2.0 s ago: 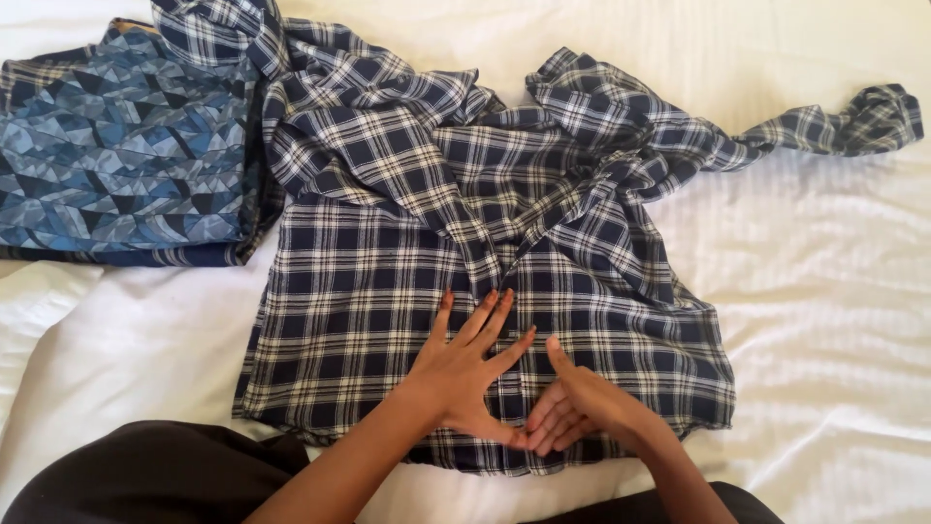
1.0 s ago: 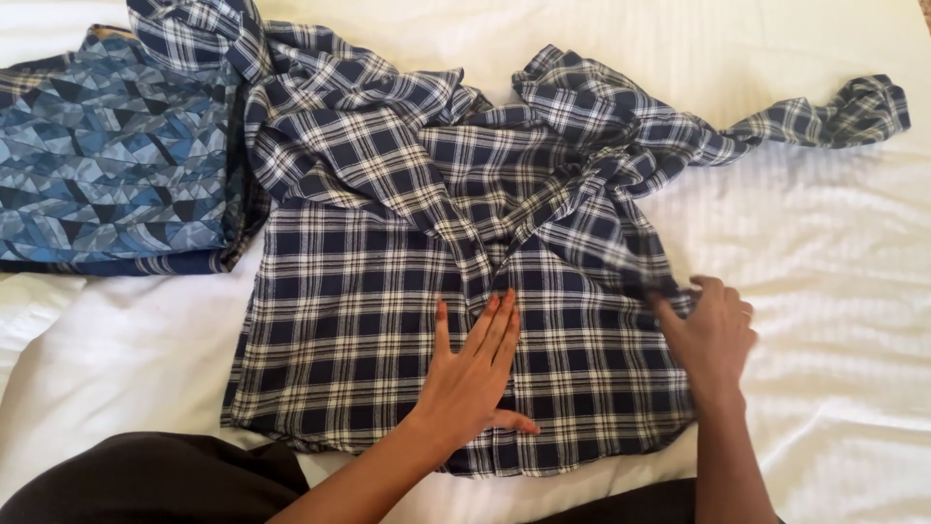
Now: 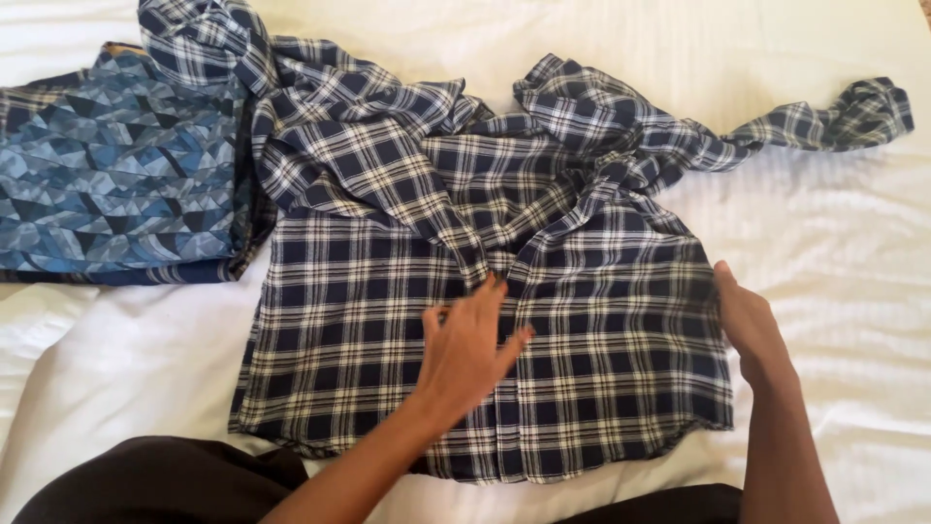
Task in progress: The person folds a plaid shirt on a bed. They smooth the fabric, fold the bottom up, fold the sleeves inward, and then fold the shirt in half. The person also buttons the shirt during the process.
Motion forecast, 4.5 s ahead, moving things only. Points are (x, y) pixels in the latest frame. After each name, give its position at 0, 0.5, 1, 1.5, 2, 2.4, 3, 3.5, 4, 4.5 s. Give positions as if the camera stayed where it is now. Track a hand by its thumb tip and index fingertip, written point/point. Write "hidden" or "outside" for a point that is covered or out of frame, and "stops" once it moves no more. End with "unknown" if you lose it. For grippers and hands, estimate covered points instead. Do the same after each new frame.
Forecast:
left hand: (530, 332)/(497, 284) (556, 191)/(505, 185) (588, 200)/(549, 194) (445, 235)/(453, 240) (474, 231)/(468, 247) (401, 216)/(435, 228) (407, 216)/(437, 235) (512, 165)/(491, 174) (481, 196)/(473, 181) (480, 211)/(451, 184)
right hand: (728, 264)/(708, 307) (693, 287)/(683, 285) (656, 328)/(666, 313) (665, 360)/(678, 349) (616, 293)/(620, 290) (625, 281)/(630, 271) (574, 265)/(607, 276) (655, 148)/(662, 135) (656, 292)/(687, 270) (696, 368)/(686, 355)

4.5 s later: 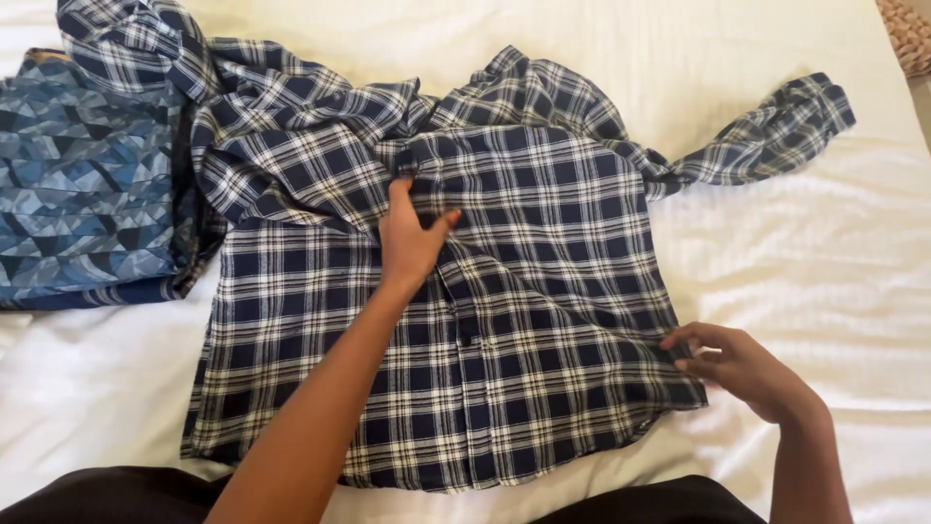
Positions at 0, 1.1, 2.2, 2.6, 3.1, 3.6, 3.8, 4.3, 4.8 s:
left hand: (451, 213)/(421, 185) (479, 347)/(446, 310) (539, 397)/(479, 309) (524, 480)/(476, 329) (522, 486)/(478, 330) (537, 429)/(505, 331) (535, 457)/(520, 333) (549, 413)/(513, 330) (538, 410)/(508, 330)
right hand: (673, 363)/(663, 350) (677, 375)/(671, 360) (676, 370)/(661, 338) (676, 356)/(665, 313) (658, 283)/(655, 244) (680, 393)/(680, 324) (694, 411)/(681, 371) (628, 362)/(637, 344) (665, 366)/(708, 343)

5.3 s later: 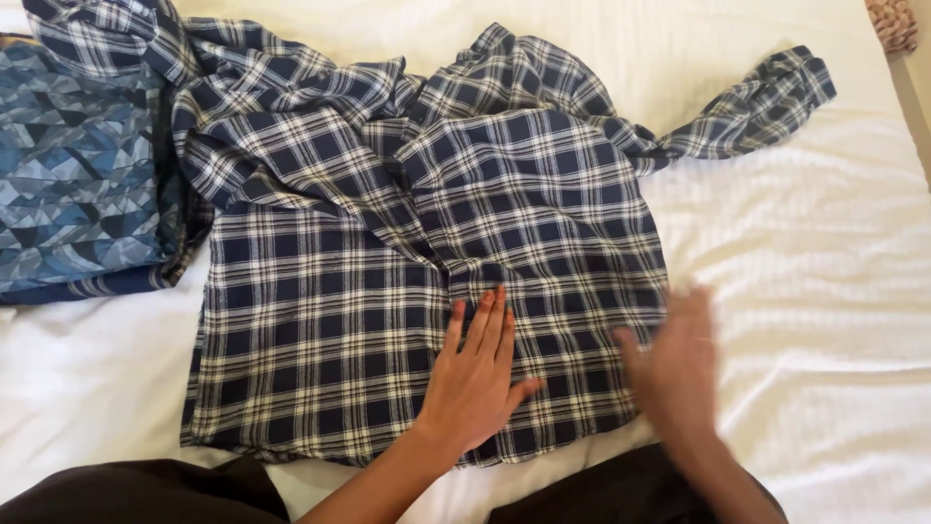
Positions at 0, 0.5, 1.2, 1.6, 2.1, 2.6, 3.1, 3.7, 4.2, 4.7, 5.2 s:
navy and white plaid shirt: (431, 250) (431, 250) (431, 250) (431, 250) (441, 250) (444, 249) (447, 247) (455, 240) stops
left hand: (546, 401)/(506, 313) (532, 371)/(499, 305) (518, 347)/(494, 303) (517, 348)/(486, 277) (521, 338)/(475, 268) (522, 363)/(481, 275) (520, 368)/(496, 267) (504, 374)/(467, 270) (519, 369)/(461, 259) stops
right hand: (618, 334)/(674, 293) (549, 407)/(541, 335) (542, 306)/(556, 258) (499, 306)/(498, 265) (638, 246)/(638, 238) (661, 256)/(645, 209) (629, 258)/(635, 215) (484, 321)/(487, 271) (524, 291)/(544, 240) stops

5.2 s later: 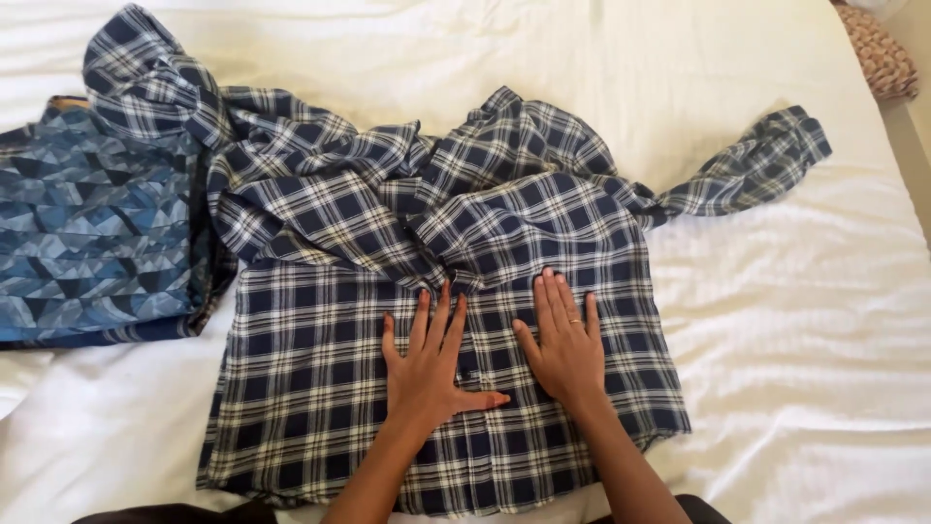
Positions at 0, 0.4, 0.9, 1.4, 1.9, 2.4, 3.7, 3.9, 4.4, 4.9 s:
left hand: (509, 406)/(459, 300) (511, 405)/(461, 303) (498, 445)/(471, 373) (477, 430)/(457, 368) (403, 387)/(383, 340) (238, 352)/(165, 349) (311, 304)/(291, 266) (347, 320)/(303, 293) (464, 381)/(459, 333) (476, 397)/(446, 334)
right hand: (518, 325)/(542, 279) (523, 340)/(548, 300) (521, 450)/(518, 381) (548, 377)/(599, 343) (431, 412)/(447, 361) (431, 414)/(461, 360) (426, 396)/(458, 348) (429, 393)/(460, 347) (467, 389)/(468, 342) (591, 338)/(624, 303)

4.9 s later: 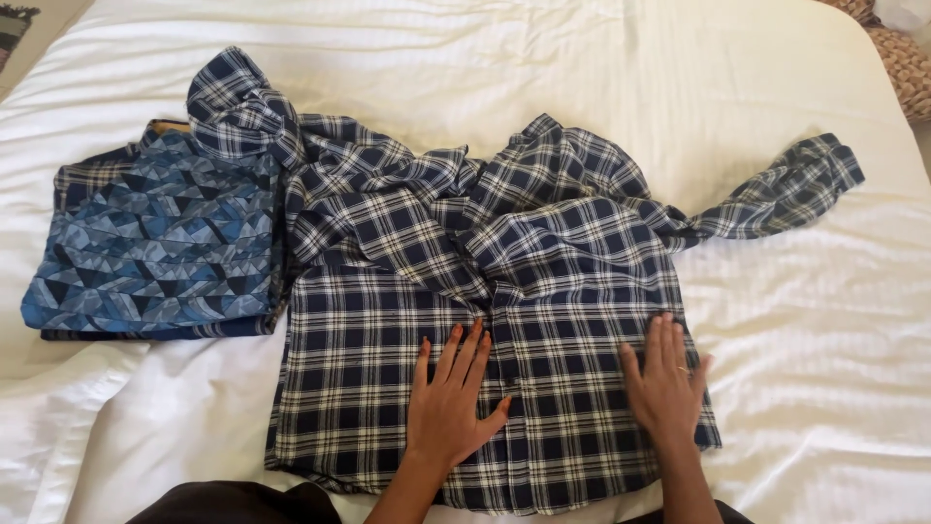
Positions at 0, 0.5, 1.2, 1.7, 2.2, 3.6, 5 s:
navy and white plaid shirt: (484, 298) (484, 298) (486, 290) (477, 314) (468, 322) stops
left hand: (508, 397)/(481, 338) (522, 423)/(503, 347) (325, 412)/(259, 409) (237, 493)/(203, 435) unknown
right hand: (617, 346)/(650, 313) (514, 409)/(523, 351) (679, 370)/(719, 333) (769, 474)/(755, 438) (735, 481)/(730, 442) (506, 410)/(514, 361) (657, 364)/(632, 324)

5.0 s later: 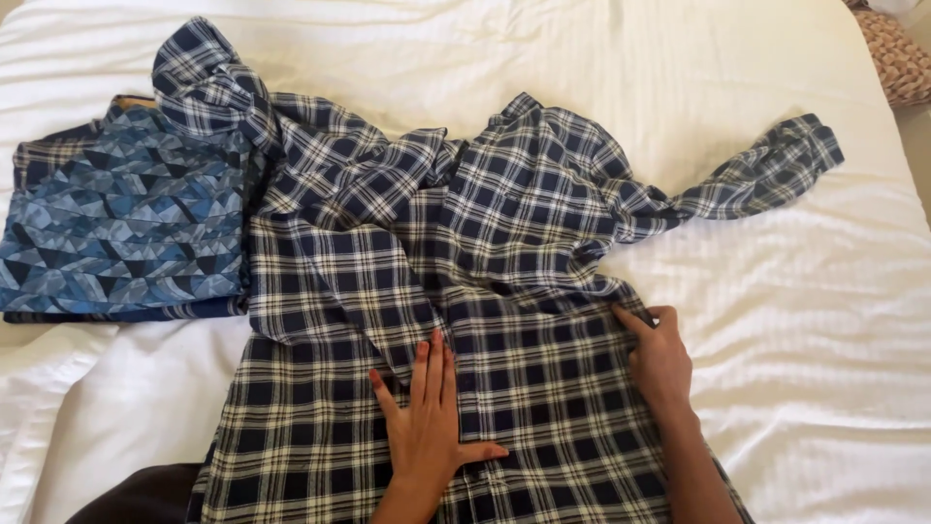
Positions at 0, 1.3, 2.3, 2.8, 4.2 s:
left hand: (512, 455)/(446, 351) (529, 405)/(481, 340) (532, 435)/(476, 352) (530, 430)/(474, 351) (518, 434)/(472, 344)
right hand: (642, 349)/(617, 310) (630, 331)/(618, 293) (515, 393)/(526, 336) (592, 337)/(621, 293) (520, 348)/(543, 299)

